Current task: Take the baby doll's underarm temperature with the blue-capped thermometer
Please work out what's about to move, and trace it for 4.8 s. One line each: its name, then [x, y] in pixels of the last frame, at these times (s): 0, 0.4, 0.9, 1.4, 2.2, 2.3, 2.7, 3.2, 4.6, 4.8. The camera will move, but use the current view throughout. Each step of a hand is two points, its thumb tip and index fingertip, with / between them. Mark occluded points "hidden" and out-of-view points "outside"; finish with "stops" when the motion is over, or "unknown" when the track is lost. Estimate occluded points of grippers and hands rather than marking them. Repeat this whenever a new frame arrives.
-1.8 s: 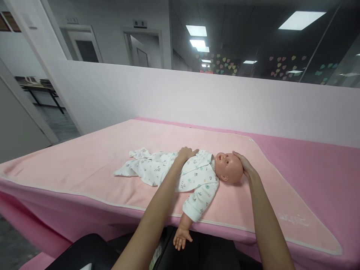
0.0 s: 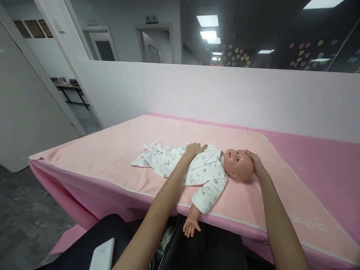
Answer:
left hand: [207, 146]/[200, 150] [207, 145]/[200, 150] [207, 145]/[200, 150] [207, 146]/[200, 150] [207, 146]/[200, 150] [207, 146]/[200, 150] [207, 145]/[200, 150] [207, 145]/[200, 149] [206, 145]/[202, 149] [204, 142]/[204, 144]

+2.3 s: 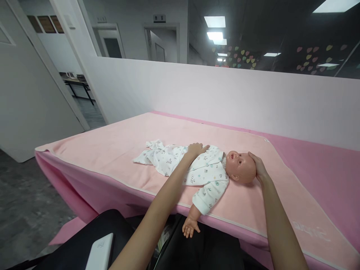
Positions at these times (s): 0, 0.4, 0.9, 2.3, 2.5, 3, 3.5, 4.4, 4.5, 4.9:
blue-capped thermometer: hidden hidden hidden hidden hidden hidden hidden [244, 178] [249, 191] [251, 202]
left hand: [209, 146]/[202, 150] [209, 146]/[202, 150] [209, 146]/[202, 149] [208, 145]/[204, 150] [207, 142]/[206, 144] [216, 148]/[213, 155] [211, 143]/[211, 149] [218, 155]/[222, 158] [218, 153]/[221, 155] [222, 157]/[222, 158]

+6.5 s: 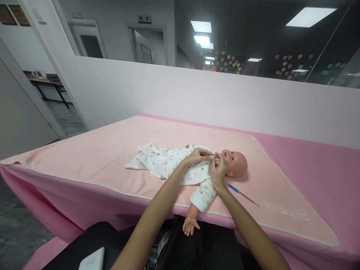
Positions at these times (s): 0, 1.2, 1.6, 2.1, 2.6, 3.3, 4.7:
left hand: [212, 159]/[214, 156] [211, 157]/[213, 153] [209, 158]/[210, 157] [209, 162]/[210, 155] [208, 160]/[211, 156] [184, 164]/[187, 161] [199, 159]/[201, 157]
right hand: [214, 158]/[214, 154] [213, 159]/[209, 152] [213, 159]/[209, 157] [214, 160]/[209, 159] [211, 161]/[207, 157] [201, 161]/[199, 161] [200, 159]/[198, 160]

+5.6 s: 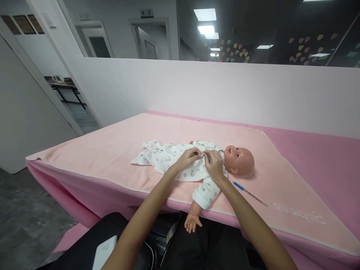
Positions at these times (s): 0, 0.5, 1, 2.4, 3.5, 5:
blue-capped thermometer: [250, 194] [250, 194] [250, 194] [250, 194] [250, 194] [257, 186]
left hand: [202, 156]/[202, 157] [195, 159]/[196, 155] [179, 156]/[186, 156] [186, 160]/[186, 165] [183, 160]/[188, 162] [190, 161]/[190, 162]
right hand: [206, 154]/[203, 155] [207, 156]/[202, 156] [190, 158]/[188, 158] [193, 156]/[190, 157] [195, 162]/[194, 154] [254, 178]/[255, 190]

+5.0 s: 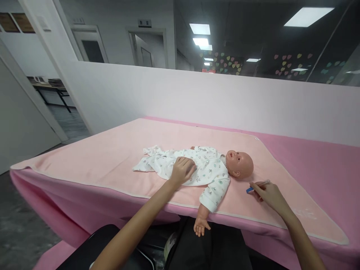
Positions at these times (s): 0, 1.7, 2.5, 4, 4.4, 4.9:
blue-capped thermometer: [258, 187] [244, 192] stops
left hand: [194, 166]/[194, 167] [216, 162]/[220, 158] [215, 157]/[215, 160] [201, 164]/[203, 163] [203, 159]/[204, 160] [204, 162]/[204, 161]
right hand: [255, 180]/[256, 191] [244, 182]/[236, 173] [217, 161]/[212, 151] [218, 161]/[213, 156] [213, 165]/[208, 162] [211, 162]/[209, 164]

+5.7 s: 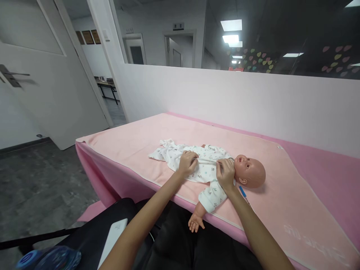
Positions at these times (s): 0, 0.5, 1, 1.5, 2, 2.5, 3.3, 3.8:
left hand: [196, 160]/[198, 161] [196, 160]/[198, 160] [197, 162]/[198, 161] [197, 162]/[198, 161] [197, 160]/[198, 159] [196, 159]/[198, 160] [196, 160]/[199, 161] [205, 151]/[209, 152]
right hand: [219, 163]/[216, 165] [219, 163]/[216, 165] [219, 163]/[216, 165] [219, 163]/[216, 165] [219, 163]/[216, 165] [219, 163]/[216, 165] [219, 164]/[216, 165] [242, 188]/[239, 184]

